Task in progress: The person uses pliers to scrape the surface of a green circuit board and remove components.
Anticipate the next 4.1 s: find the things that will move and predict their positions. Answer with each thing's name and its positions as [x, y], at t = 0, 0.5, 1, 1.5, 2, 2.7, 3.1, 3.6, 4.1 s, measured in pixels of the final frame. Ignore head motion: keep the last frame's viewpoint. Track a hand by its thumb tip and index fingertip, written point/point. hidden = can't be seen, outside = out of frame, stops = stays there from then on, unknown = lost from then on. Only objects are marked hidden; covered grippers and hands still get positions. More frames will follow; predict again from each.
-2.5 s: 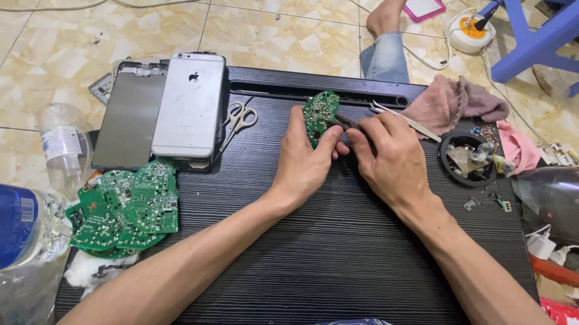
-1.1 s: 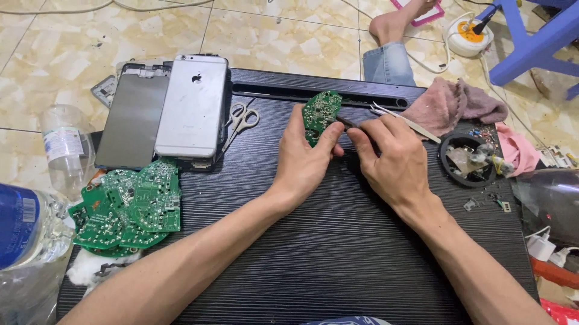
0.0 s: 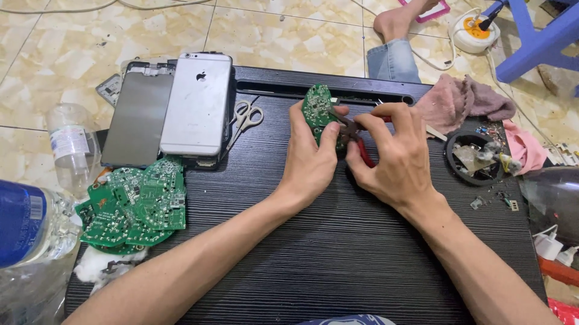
red-handled pliers: [354, 131] [351, 127] [351, 126] [352, 129] [355, 138] [363, 124] [359, 128] [358, 129] [361, 125]
left hand: [332, 124]/[319, 100] [325, 119]/[311, 100] [328, 120]/[308, 100] [330, 121]/[315, 105] [330, 126]/[319, 113] [326, 119]/[322, 106] [329, 114]/[322, 109] [333, 115]/[326, 111] [329, 112]/[323, 107]
right hand: [352, 140]/[355, 118] [359, 144]/[356, 107] [359, 142]/[356, 106] [360, 139]/[356, 110] [368, 145]/[355, 130] [365, 142]/[362, 116] [352, 130]/[363, 120] [349, 130]/[362, 129] [351, 124]/[366, 122]

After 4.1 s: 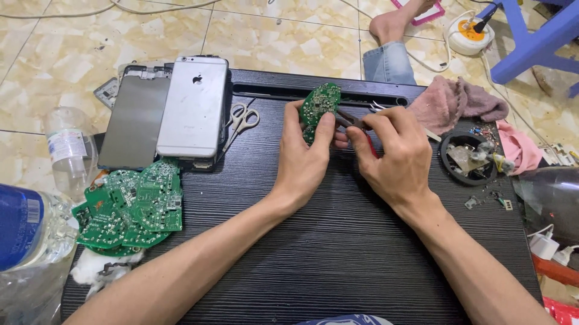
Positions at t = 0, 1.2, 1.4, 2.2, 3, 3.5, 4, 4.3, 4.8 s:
red-handled pliers: [358, 125] [353, 129] [352, 130] [350, 128] [355, 129] [355, 130] [357, 132] [369, 120] [356, 141]
left hand: [326, 113]/[320, 107] [335, 123]/[314, 107] [336, 125]/[316, 110] [328, 120]/[318, 109] [331, 124]/[320, 109] [332, 124]/[322, 112] [334, 123]/[326, 114] [325, 117]/[319, 110] [328, 126]/[323, 111]
right hand: [348, 124]/[363, 122] [356, 136]/[353, 112] [354, 138]/[350, 115] [354, 142]/[351, 104] [362, 148]/[351, 105] [361, 144]/[349, 111] [365, 141]/[355, 121] [370, 134]/[368, 111] [349, 150]/[350, 127]

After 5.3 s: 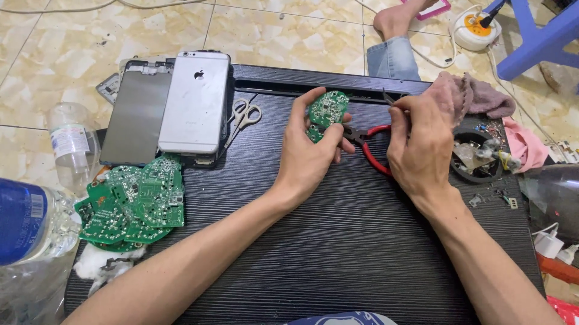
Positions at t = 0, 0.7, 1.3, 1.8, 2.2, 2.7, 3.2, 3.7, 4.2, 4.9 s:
curved metal tweezers: [403, 113] [359, 128] [362, 127] [361, 127] [359, 127] [360, 130] [358, 130] [359, 132] [359, 131] [367, 130]
left hand: [335, 127]/[320, 90] [339, 135]/[337, 80] [338, 135]/[336, 84] [336, 134]/[335, 87] [338, 129]/[340, 82] [341, 124]/[331, 88] [339, 122]/[330, 86] [338, 125]/[332, 90] stops
right hand: [396, 104]/[395, 103] [354, 125]/[351, 118] [358, 123]/[354, 119] [356, 124]/[354, 120] [356, 126]/[354, 121] [351, 129]/[350, 121] [347, 132]/[346, 124] [346, 131]/[347, 124] [350, 136]/[350, 127] [348, 137]/[352, 134]

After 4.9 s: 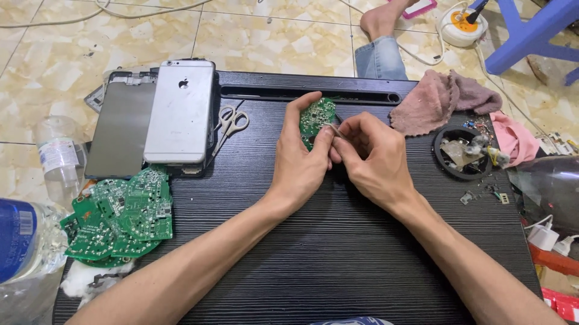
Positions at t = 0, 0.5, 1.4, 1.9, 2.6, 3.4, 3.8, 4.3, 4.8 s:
curved metal tweezers: [341, 135] [340, 133] [342, 128] [335, 119] [339, 123] [336, 125] [336, 125] [347, 131] [348, 133]
left hand: [324, 128]/[318, 93] [320, 126]/[312, 94] [321, 125]/[305, 87] [328, 125]/[304, 87] [324, 124]/[301, 89] [323, 123]/[306, 86] [323, 123]/[302, 88] [331, 138]/[327, 104] [312, 110]/[317, 100]
right hand: [335, 139]/[338, 136] [335, 138]/[336, 135] [338, 130]/[340, 127] [344, 121]/[333, 122] [341, 123]/[337, 122] [337, 129]/[333, 131] [336, 126]/[337, 126] [345, 129]/[344, 128] [348, 132]/[347, 134]

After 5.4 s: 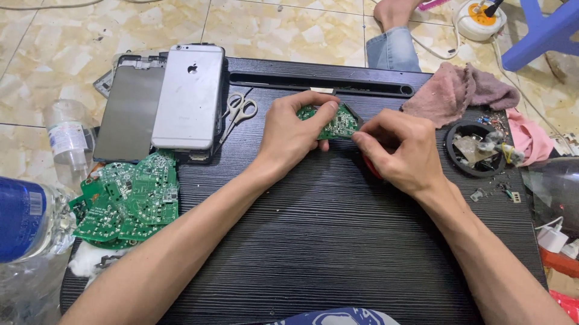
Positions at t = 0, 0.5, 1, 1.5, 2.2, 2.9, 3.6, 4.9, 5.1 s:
small green circuit board: [330, 121] [331, 122] [331, 129] [330, 130] [328, 125] [327, 115] [327, 108] [311, 108] [312, 110]
curved metal tweezers: [357, 133] [357, 133] [355, 139] [353, 139] [356, 135] [361, 128] [349, 137] [333, 139] [335, 140]
left hand: [332, 106]/[338, 101] [334, 109]/[336, 103] [332, 116]/[337, 112] [331, 114]/[335, 114] [326, 109]/[331, 109] [318, 109]/[321, 96] [316, 80]/[318, 89] [277, 75]/[317, 74] [280, 75]/[323, 73]
right hand: [360, 134]/[360, 136] [360, 137]/[360, 139] [357, 142]/[360, 145] [352, 140]/[359, 142] [350, 134]/[358, 138] [366, 126]/[359, 127] [357, 139]/[352, 139] [334, 138]/[337, 159] [338, 140]/[338, 160]

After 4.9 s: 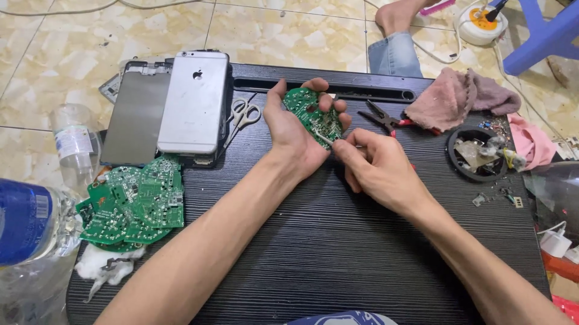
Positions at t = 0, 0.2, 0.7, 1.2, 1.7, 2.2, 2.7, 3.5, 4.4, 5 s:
small green circuit board: [313, 114] [314, 115] [312, 115] [314, 115] [312, 115] [314, 115] [311, 115] [305, 109] [329, 116] [327, 116]
curved metal tweezers: [335, 144] [337, 145] [340, 144] [341, 143] [338, 142] [337, 143] [333, 143] [366, 127] [364, 151] [364, 151]
left hand: [279, 81]/[320, 80] [283, 82]/[325, 80] [284, 80]/[321, 85] [291, 77]/[327, 86] [284, 80]/[316, 85] [293, 78]/[321, 88] [284, 82]/[311, 85] [256, 75]/[306, 79] [327, 115]/[324, 96] [323, 111]/[324, 98]
right hand: [336, 144]/[339, 164] [340, 145]/[339, 165] [346, 146]/[340, 160] [348, 145]/[342, 159] [344, 146]/[339, 159] [344, 147]/[340, 165] [340, 148]/[334, 165] [369, 131]/[368, 127] [374, 137]/[379, 111] [378, 121]/[374, 102]

